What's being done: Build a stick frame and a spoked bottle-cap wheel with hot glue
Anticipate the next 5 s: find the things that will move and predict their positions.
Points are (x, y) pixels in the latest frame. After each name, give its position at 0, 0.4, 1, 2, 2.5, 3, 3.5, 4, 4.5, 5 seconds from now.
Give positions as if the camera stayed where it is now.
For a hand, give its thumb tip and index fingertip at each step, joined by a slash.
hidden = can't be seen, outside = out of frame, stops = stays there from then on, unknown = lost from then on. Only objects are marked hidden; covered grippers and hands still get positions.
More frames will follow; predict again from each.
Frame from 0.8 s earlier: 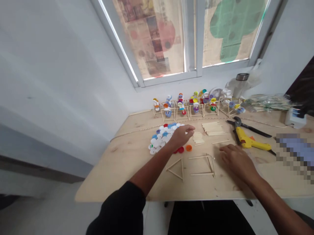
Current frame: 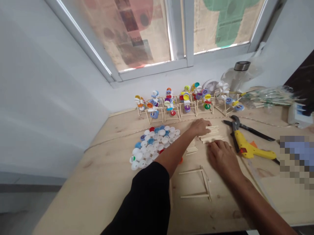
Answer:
left hand: (209, 131)/(210, 127) (210, 135)/(212, 131) (212, 141)/(211, 133) (198, 119)/(199, 121) (204, 123)/(197, 122) (199, 120)/(193, 120) (188, 138)/(193, 136) (199, 147)/(198, 142) (199, 152)/(198, 142) (195, 157)/(199, 141)

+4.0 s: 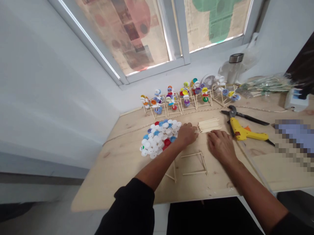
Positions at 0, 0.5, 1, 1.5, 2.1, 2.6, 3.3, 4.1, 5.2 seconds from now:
left hand: (197, 134)/(197, 131) (197, 139)/(197, 131) (194, 143)/(197, 130) (192, 141)/(199, 132) (192, 141)/(198, 136) (190, 142)/(196, 134) (194, 140)/(199, 127) (184, 141)/(184, 144) (192, 140)/(191, 140)
right hand: (210, 140)/(208, 136) (210, 139)/(208, 135) (210, 139)/(209, 135) (210, 140)/(209, 135) (210, 139)/(209, 136) (210, 139)/(209, 136) (210, 139)/(209, 136) (202, 142)/(200, 142) (201, 142)/(198, 139)

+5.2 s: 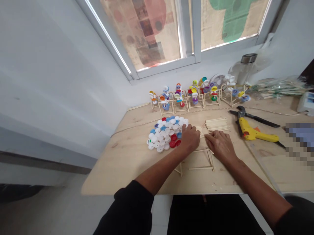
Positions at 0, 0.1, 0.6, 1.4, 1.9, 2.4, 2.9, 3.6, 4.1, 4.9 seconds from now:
left hand: (199, 137)/(198, 137) (198, 137)/(197, 137) (197, 136)/(195, 135) (187, 131)/(188, 133) (188, 129)/(188, 132) (189, 129)/(189, 131) (188, 129)/(188, 132) (190, 132)/(190, 135) (191, 136)/(191, 139) (193, 138)/(192, 138)
right hand: (208, 140)/(205, 137) (208, 140)/(205, 137) (208, 140)/(205, 137) (205, 132)/(204, 128) (204, 131)/(203, 128) (204, 130)/(202, 128) (205, 129)/(203, 126) (205, 135)/(203, 133) (207, 137)/(205, 135) (205, 133)/(205, 134)

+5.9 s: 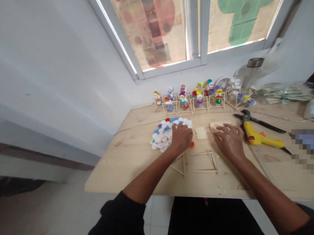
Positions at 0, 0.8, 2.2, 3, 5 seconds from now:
left hand: (190, 134)/(190, 138) (164, 170)/(165, 164) (171, 163)/(169, 163) (172, 163)/(167, 158) (174, 167)/(172, 160)
right hand: (215, 134)/(214, 136) (228, 168)/(227, 161) (219, 168)/(220, 168) (224, 170)/(224, 168) unknown

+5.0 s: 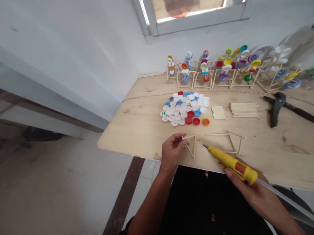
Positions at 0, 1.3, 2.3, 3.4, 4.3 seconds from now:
yellow hot glue gun: hidden (220, 157) (220, 156) (221, 156) (224, 165)
left hand: (188, 141)/(186, 134) (193, 146)/(195, 140) (194, 147)/(197, 141) (195, 146)/(198, 141) (194, 143)/(195, 137)

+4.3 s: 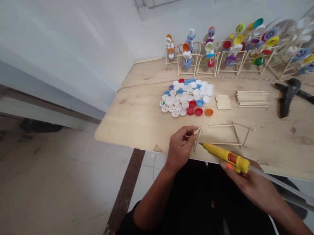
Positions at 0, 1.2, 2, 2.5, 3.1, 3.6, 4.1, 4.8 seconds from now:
yellow hot glue gun: (229, 158) (224, 162) (226, 163) (227, 161) (277, 135) (311, 116) (301, 114) (298, 114)
left hand: (197, 136)/(198, 129) (197, 135)/(199, 129) (196, 134)/(199, 128) (197, 134)/(197, 128) (194, 134)/(192, 128) (190, 132)/(187, 126) stops

